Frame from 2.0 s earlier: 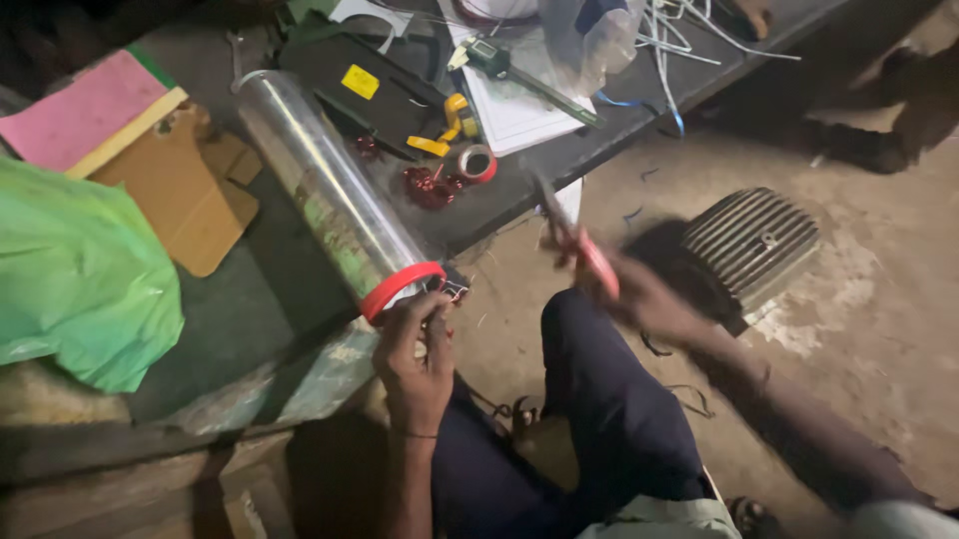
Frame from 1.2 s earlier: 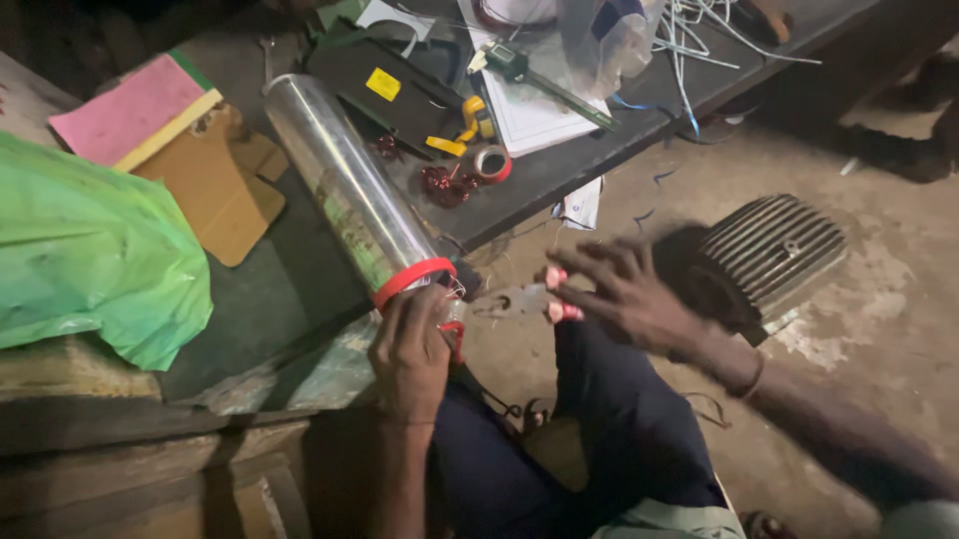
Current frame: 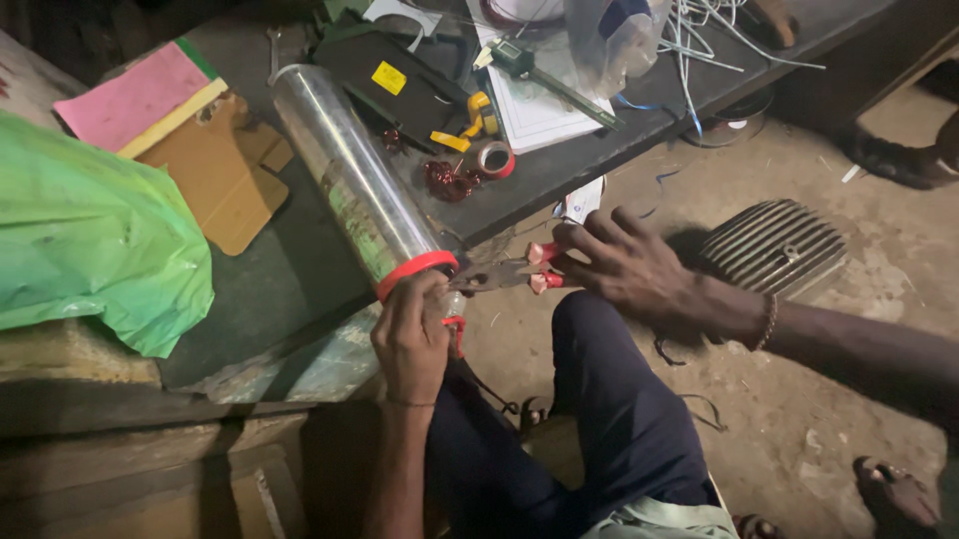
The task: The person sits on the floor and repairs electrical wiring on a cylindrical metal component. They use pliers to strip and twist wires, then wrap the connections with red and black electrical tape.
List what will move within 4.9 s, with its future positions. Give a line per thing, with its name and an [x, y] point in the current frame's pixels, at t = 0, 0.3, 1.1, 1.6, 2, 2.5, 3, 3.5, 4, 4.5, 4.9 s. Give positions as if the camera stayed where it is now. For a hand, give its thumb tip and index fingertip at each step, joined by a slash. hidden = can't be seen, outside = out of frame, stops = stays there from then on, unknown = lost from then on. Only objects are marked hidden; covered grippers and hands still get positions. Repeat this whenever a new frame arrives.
red-handled pliers: [524, 271] [559, 312] [514, 334] [496, 301] [529, 311] [513, 347] [533, 377] [517, 351] [520, 337] [534, 354] [543, 344]
left hand: [439, 284]/[436, 276] [446, 292]/[442, 282] [450, 294]/[449, 288] [440, 285]/[440, 275] [447, 288]/[446, 279] [451, 303]/[446, 294] [438, 320]/[438, 299] [438, 324]/[440, 303] [438, 318]/[437, 301] [446, 307]/[439, 298] [452, 312]/[447, 305]
right hand: [588, 281]/[546, 259] [585, 363]/[545, 326] [561, 398]/[519, 371] [519, 330]/[496, 290] [571, 357]/[535, 313] [549, 404]/[510, 362] [565, 422]/[510, 399] [550, 393]/[520, 389] [557, 401]/[544, 389] [568, 410]/[524, 379] [583, 371]/[550, 372]

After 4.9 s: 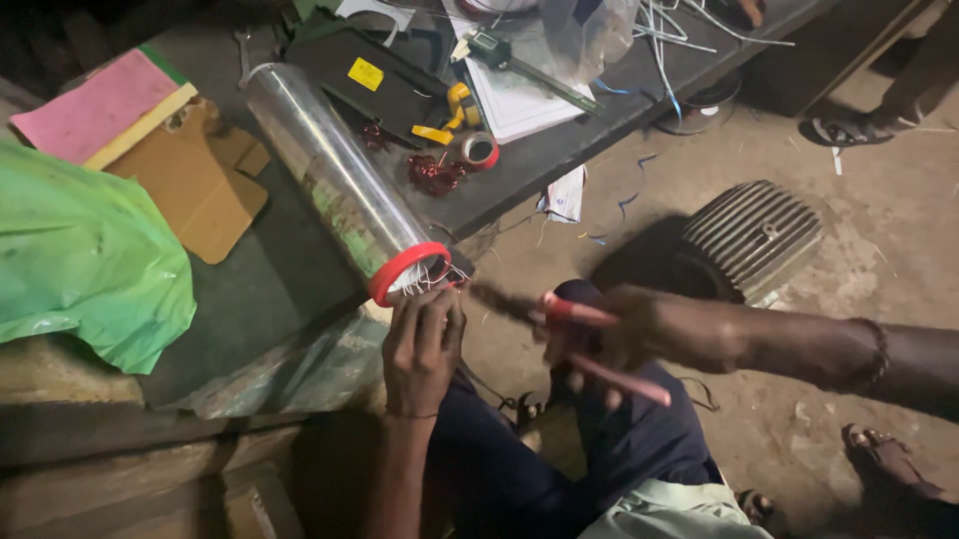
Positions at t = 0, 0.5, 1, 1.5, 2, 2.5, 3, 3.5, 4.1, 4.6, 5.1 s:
red-handled pliers: [551, 323] [458, 261] [462, 260] [476, 270] [538, 300] [534, 305] [524, 300] [522, 313] [503, 313] [491, 307] [495, 276]
left hand: [455, 299]/[450, 290] [443, 305]/[438, 301] [444, 281]/[439, 283] [445, 293]/[430, 291] [443, 290]/[442, 292] [439, 296]/[439, 288] [437, 305]/[438, 294] [426, 297]/[423, 284] [428, 286]/[431, 277] [429, 288]/[430, 284] [423, 295]/[430, 280]
right hand: [596, 347]/[561, 353] [478, 297]/[460, 265] [474, 298]/[470, 270] [472, 295]/[467, 273] [564, 304]/[530, 309] [554, 303]/[544, 327] [533, 308]/[526, 320] [567, 349]/[541, 328] [542, 358]/[506, 311] [527, 339]/[499, 307] [536, 284]/[499, 267]

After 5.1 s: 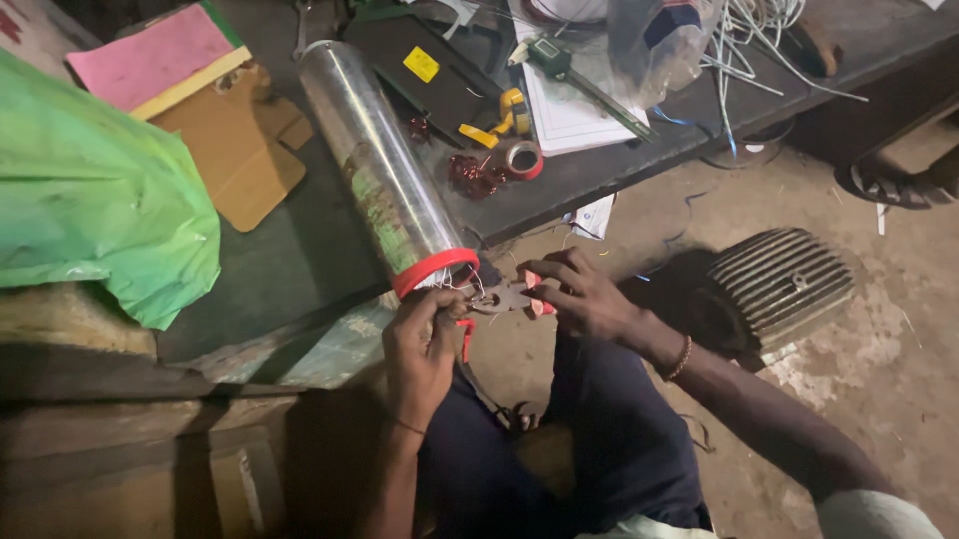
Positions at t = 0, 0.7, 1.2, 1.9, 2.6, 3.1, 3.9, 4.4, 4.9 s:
red-handled pliers: [520, 298] [592, 296] [600, 72] [614, 86] stops
roll of red electrical tape: [524, 159] [524, 159] [524, 159] [540, 371] [528, 416] [534, 436] [568, 408] [495, 285] [505, 293]
left hand: [448, 310]/[457, 296] [455, 336]/[436, 319] [475, 408]/[460, 394] [516, 396]/[503, 361] [521, 428]/[508, 393] [517, 448]/[511, 427] [488, 420]/[477, 411] [475, 345]/[473, 327] [453, 319]/[460, 297]
right hand: [560, 313]/[527, 291] [610, 343]/[591, 296] [608, 115]/[600, 70] [555, 385]/[548, 361] [558, 439]/[541, 422] [576, 469]/[549, 445] [590, 444]/[580, 425] [503, 315]/[494, 301] [507, 316]/[502, 306]

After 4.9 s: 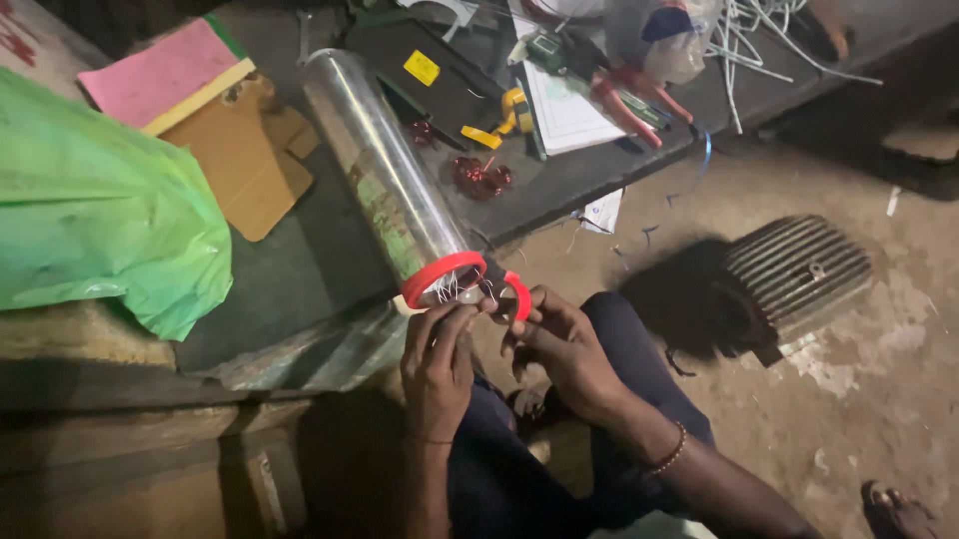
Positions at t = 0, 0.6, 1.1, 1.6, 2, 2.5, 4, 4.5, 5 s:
roll of red electrical tape: [514, 298] [514, 273] [493, 313] [487, 307] [487, 309] [493, 345] [482, 324] [460, 287] [461, 287]
left hand: [463, 328]/[469, 306] [460, 326]/[456, 307] [461, 321]/[465, 307] [470, 322]/[462, 303] [464, 324]/[458, 314] [451, 353]/[471, 324] [463, 320]/[460, 306] [460, 322]/[439, 309] [460, 318]/[455, 316]
right hand: [516, 324]/[511, 314] [510, 295]/[507, 290] [503, 340]/[502, 328] [516, 333]/[500, 321] [542, 341]/[499, 321] [502, 383]/[489, 350] [489, 355]/[501, 328] [460, 314]/[478, 274] [469, 294]/[472, 268]

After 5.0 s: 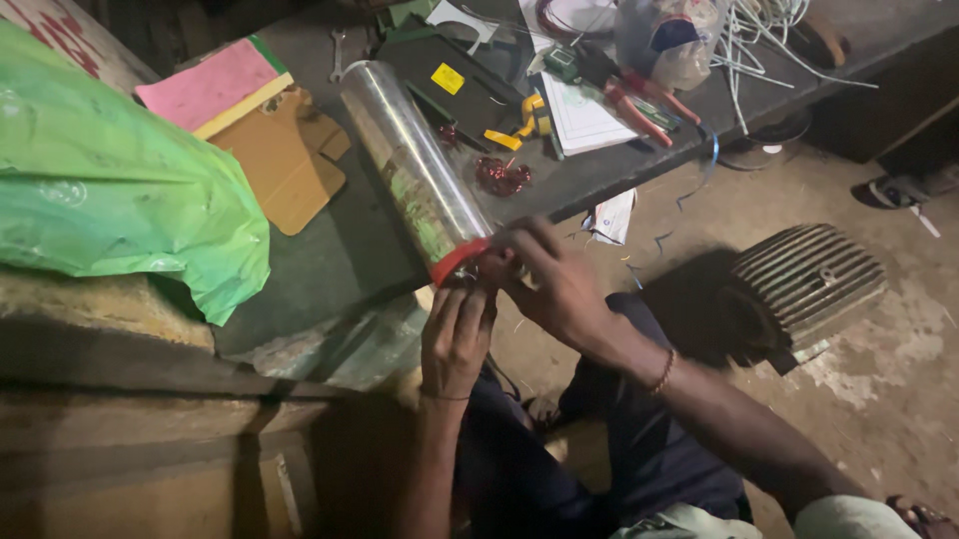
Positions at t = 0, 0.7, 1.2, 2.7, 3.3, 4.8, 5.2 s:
roll of red electrical tape: [493, 265] [526, 301] [505, 271] [513, 306] [501, 305] [499, 271] [500, 267]
left hand: [490, 298]/[486, 295] [494, 302]/[502, 284] [491, 299]/[490, 283] [493, 313]/[498, 295] [468, 286]/[489, 275] [484, 302]/[476, 296] [495, 306]/[490, 284]
right hand: [501, 272]/[505, 246] [535, 317]/[549, 295] [502, 280]/[512, 262] [515, 274]/[521, 265] [510, 273]/[507, 263] [497, 290]/[509, 261] [496, 276]/[499, 253]

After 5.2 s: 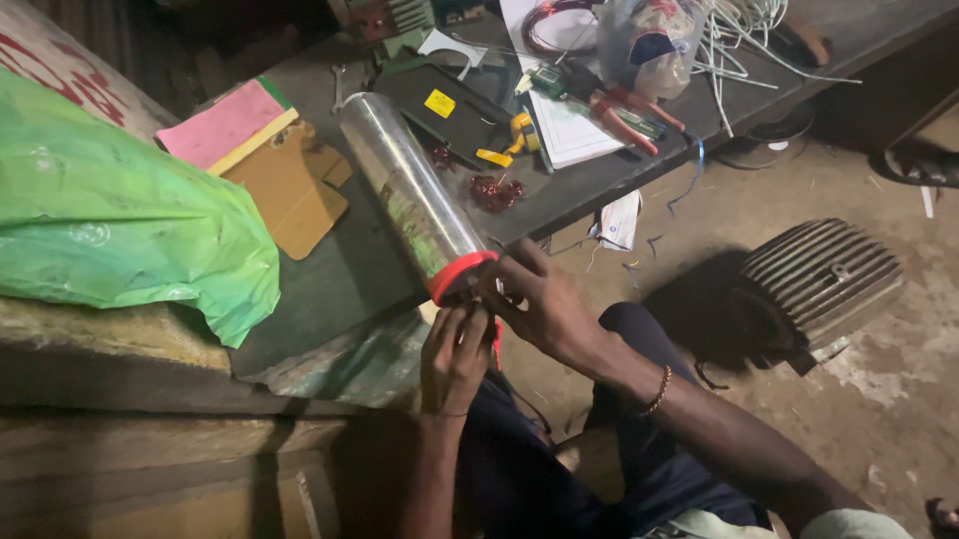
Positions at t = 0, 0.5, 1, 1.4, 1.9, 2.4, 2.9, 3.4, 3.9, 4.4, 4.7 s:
roll of red electrical tape: [491, 284] [481, 289] [522, 309] [522, 333] [509, 284] [495, 280] [492, 288] [509, 289] [501, 277] [489, 282] [488, 296]
left hand: [490, 322]/[483, 301] [481, 316]/[469, 310] [498, 326]/[494, 308] [503, 322]/[505, 311] [503, 317]/[498, 314] [486, 305]/[487, 292] [479, 303]/[476, 296] [487, 327]/[483, 305] [485, 312]/[486, 301] [477, 299]/[471, 291] [477, 299]/[473, 289]
right hand: [487, 293]/[488, 272] [507, 331]/[502, 290] [536, 332]/[543, 305] [526, 357]/[538, 331] [513, 301]/[525, 271] [508, 282]/[516, 261] [501, 319]/[508, 294] [513, 317]/[525, 274] [492, 289]/[501, 271] [523, 288]/[532, 264] [493, 325]/[507, 296]

